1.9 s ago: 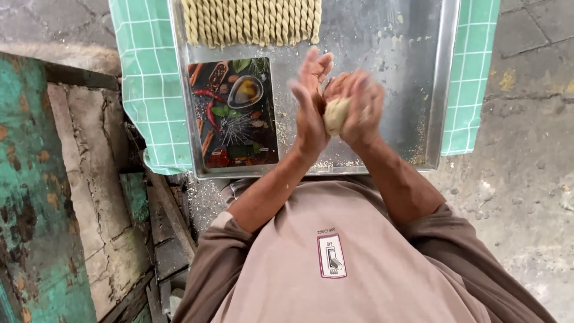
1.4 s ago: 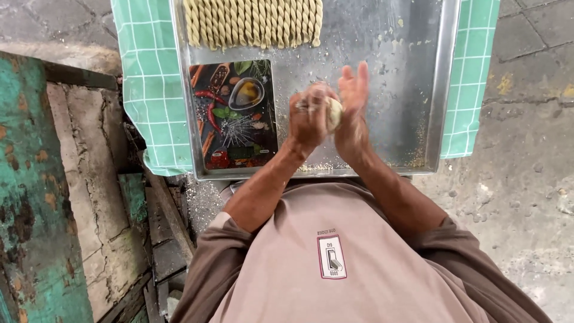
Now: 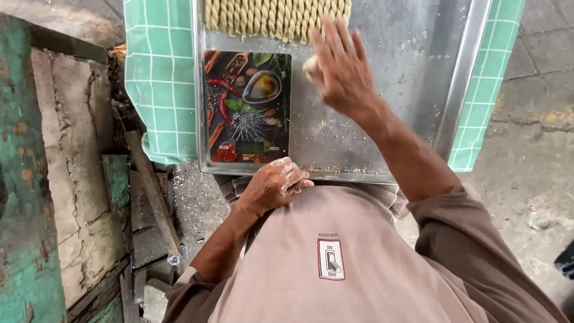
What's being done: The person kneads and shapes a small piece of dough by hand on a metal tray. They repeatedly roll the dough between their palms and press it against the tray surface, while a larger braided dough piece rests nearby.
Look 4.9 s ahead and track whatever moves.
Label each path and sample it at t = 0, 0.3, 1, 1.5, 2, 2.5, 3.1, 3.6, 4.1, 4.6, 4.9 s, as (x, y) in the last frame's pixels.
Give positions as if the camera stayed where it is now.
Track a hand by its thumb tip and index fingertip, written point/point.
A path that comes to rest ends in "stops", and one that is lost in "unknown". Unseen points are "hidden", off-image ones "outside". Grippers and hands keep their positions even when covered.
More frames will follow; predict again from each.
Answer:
large dough ball: (314, 69) (318, 121) (310, 122) (303, 108) (332, 122) (343, 89) (337, 143) (363, 106) (343, 127) (346, 127) (347, 136)
left hand: (309, 183)/(307, 178) (309, 184)/(302, 181) (304, 183)/(303, 179) (303, 185)/(303, 181) (302, 186)/(300, 183) (305, 190)/(301, 189) (296, 184)/(294, 180) (306, 190)/(305, 186) (330, 121)/(338, 114) (339, 112)/(348, 114) (343, 123)/(353, 129)
right hand: (311, 63)/(313, 28) (314, 159)/(305, 147) (308, 138)/(305, 134) (299, 117)/(297, 110) (330, 135)/(326, 134) (330, 108)/(337, 89) (336, 157)/(334, 156) (358, 123)/(365, 108) (345, 131)/(358, 120) (351, 135)/(352, 117) (368, 111)/(341, 131)

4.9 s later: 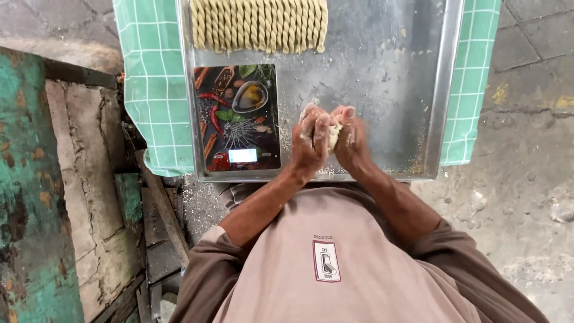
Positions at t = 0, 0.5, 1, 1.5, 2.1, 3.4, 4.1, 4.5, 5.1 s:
large dough ball: (333, 135) (329, 125) (333, 118) (327, 126) (316, 124) (321, 133) (318, 118) (319, 118) (319, 127)
left hand: (326, 122)/(337, 128) (311, 108)/(324, 103) (296, 104)/(333, 83) (304, 99)/(324, 111) (309, 115)/(317, 102) (312, 104)/(321, 145) (315, 111)/(320, 105) (304, 111)/(319, 92) (320, 113)/(328, 123)
right hand: (351, 109)/(328, 131) (327, 138)/(330, 116) (316, 141)/(346, 86) (325, 131)/(324, 142) (319, 126)/(322, 116) (326, 148)/(315, 99) (344, 101)/(348, 60) (318, 138)/(332, 106) (340, 112)/(330, 77)

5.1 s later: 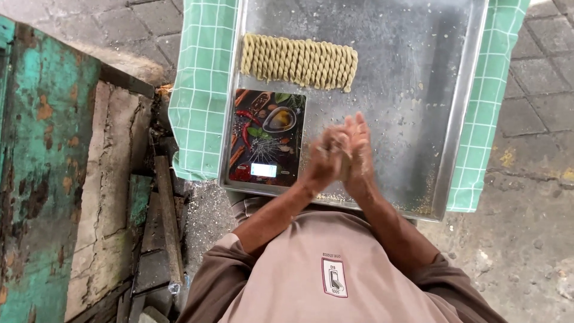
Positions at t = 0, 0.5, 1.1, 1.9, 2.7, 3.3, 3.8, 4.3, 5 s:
large dough ball: (342, 153) (349, 151) (342, 139) (345, 156) (340, 142) (365, 159) (363, 156) (344, 140) (353, 154)
left hand: (344, 141)/(350, 151) (343, 165)/(350, 122) (333, 123)/(340, 107) (338, 124)/(345, 140) (339, 127)/(345, 124) (354, 139)/(359, 128) (345, 162)/(361, 112) (336, 120)/(350, 127) (345, 125)/(356, 126)
right hand: (364, 140)/(357, 113) (368, 128)/(361, 128) (340, 150)/(347, 126) (342, 160)/(343, 173) (345, 149)/(349, 139) (394, 135)/(363, 108) (395, 131)/(379, 123) (343, 156)/(353, 131) (363, 146)/(356, 139)

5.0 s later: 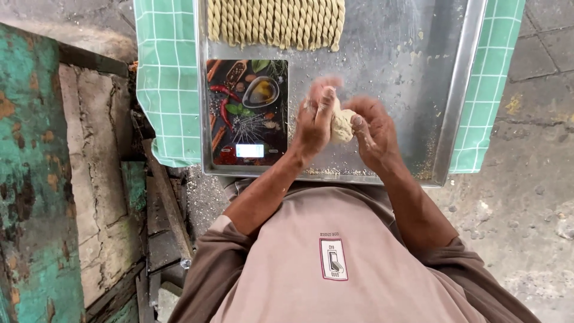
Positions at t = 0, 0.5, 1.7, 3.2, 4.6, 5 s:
large dough ball: (341, 125) (351, 131) (330, 111) (328, 116) stops
small dough piece: hidden hidden hidden (264, 98) (251, 99) (251, 103)
left hand: (328, 94)/(342, 92) (320, 105)/(323, 59) (326, 91)/(328, 84) (258, 102)/(257, 98) (218, 90)/(218, 82) (257, 108)/(252, 94)
right hand: (352, 115)/(344, 107) (360, 107)/(354, 116) (343, 127)/(344, 105) (336, 106)/(332, 104) (354, 97)/(355, 92) (343, 101)/(341, 97)

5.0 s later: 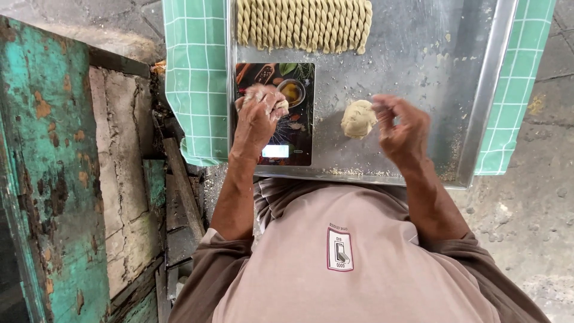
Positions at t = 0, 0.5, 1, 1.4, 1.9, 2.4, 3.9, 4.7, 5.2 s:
small dough piece: (283, 106) (326, 132) (302, 119) (281, 107) (277, 99) (277, 99) (277, 99) (337, 138) (353, 127)
left hand: (287, 110)/(282, 97) (330, 136)/(329, 122) (305, 119)/(300, 109) (287, 105)/(279, 99) (245, 102)/(236, 84) (256, 99)/(249, 82) (281, 107)/(268, 92) (339, 144)/(338, 132) (355, 137)/(347, 124)
right hand: (375, 104)/(373, 100) (332, 134)/(333, 128) (371, 121)/(374, 119) (388, 113)/(380, 107) (414, 106)/(403, 105) (397, 106)/(395, 103) (394, 106)/(389, 104) (343, 141)/(345, 132) (357, 132)/(354, 121)

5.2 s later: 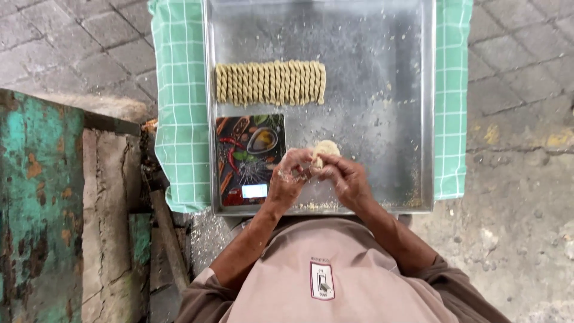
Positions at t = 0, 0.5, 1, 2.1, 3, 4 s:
small dough piece: (317, 161) (316, 173) (315, 172) (320, 167) stops
left hand: (320, 170)/(312, 160) (320, 171)/(322, 184) (319, 173)/(321, 182) (319, 163)/(322, 170) (314, 164)/(319, 165) (321, 170)/(319, 164)
right hand: (322, 166)/(318, 157) (317, 183)/(313, 167) (324, 172)/(322, 169) (323, 171)/(325, 156) (319, 171)/(321, 176) (324, 167)/(320, 162)

